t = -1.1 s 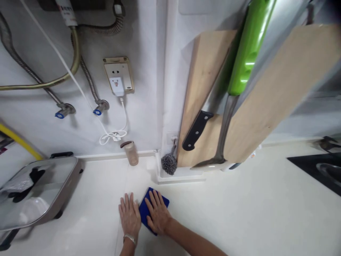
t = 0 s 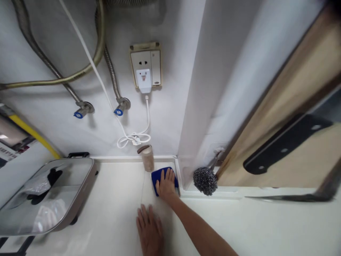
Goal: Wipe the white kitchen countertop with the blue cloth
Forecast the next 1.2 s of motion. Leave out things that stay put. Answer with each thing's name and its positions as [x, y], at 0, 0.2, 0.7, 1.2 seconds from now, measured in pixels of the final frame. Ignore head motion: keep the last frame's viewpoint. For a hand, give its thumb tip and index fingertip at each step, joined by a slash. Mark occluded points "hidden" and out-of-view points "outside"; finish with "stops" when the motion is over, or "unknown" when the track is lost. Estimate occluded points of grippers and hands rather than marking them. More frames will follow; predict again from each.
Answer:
blue cloth: [164, 181] [165, 205] [242, 242] outside
right hand: [157, 182]/[163, 171] [157, 209]/[162, 191] [234, 241]/[234, 221] outside/[282, 250]

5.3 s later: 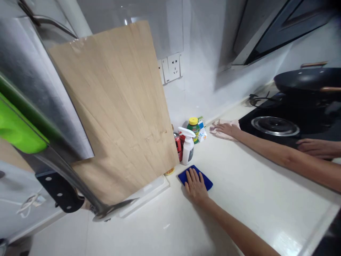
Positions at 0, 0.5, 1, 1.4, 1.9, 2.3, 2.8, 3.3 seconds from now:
blue cloth: [195, 180] [185, 185] [165, 237] outside outside outside outside outside
right hand: [186, 183]/[187, 171] [176, 188]/[178, 175] [152, 248]/[153, 226] outside outside outside outside outside

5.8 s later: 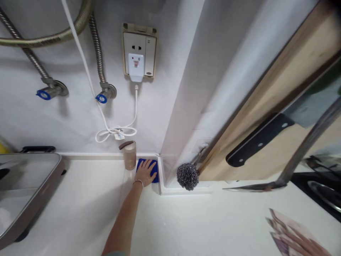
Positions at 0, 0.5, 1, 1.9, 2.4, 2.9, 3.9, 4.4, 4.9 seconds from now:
blue cloth: [147, 171] [145, 192] outside [97, 214] [110, 169] [114, 199] outside [221, 224] [216, 213]
left hand: [156, 173]/[156, 163] [153, 196]/[152, 181] outside [110, 211]/[107, 195] [121, 168]/[120, 160] [127, 197]/[124, 183] [135, 237]/[133, 218] stops

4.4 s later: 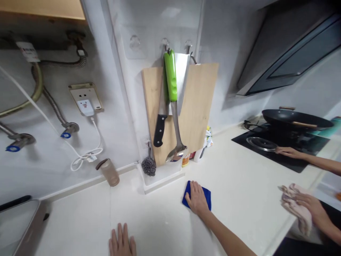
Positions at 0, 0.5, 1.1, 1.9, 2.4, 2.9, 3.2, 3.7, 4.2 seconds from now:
blue cloth: [197, 196] [192, 190] [178, 207] [189, 188] [184, 196] [166, 223] [162, 205] [165, 218] [166, 231]
right hand: [188, 194]/[191, 183] [184, 188]/[186, 177] [172, 212]/[173, 198] [188, 194]/[185, 182] [171, 203]/[175, 189] [152, 236]/[155, 214] [150, 212]/[153, 196] [149, 233]/[155, 210] [217, 237]/[210, 224]

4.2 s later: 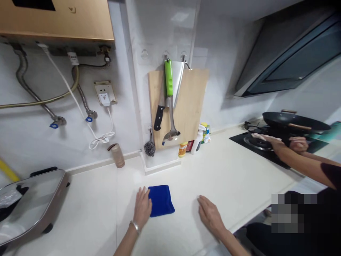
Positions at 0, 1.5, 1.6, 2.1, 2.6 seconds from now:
blue cloth: [160, 201] [157, 181] [157, 181] [156, 190] [131, 203]
left hand: [148, 200]/[148, 191] [167, 185]/[161, 173] [167, 183]/[161, 172] [165, 197]/[161, 182] [138, 204]/[137, 191]

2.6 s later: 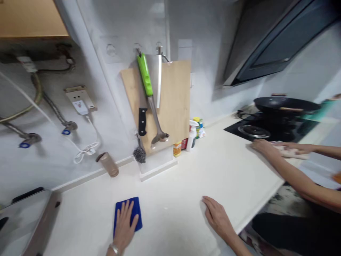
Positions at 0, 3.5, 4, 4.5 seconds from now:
blue cloth: [127, 216] [141, 210] [147, 207] [168, 222]
right hand: [208, 210]/[203, 200] [154, 216]/[151, 208] [151, 217]/[151, 199] [172, 210]/[172, 213]

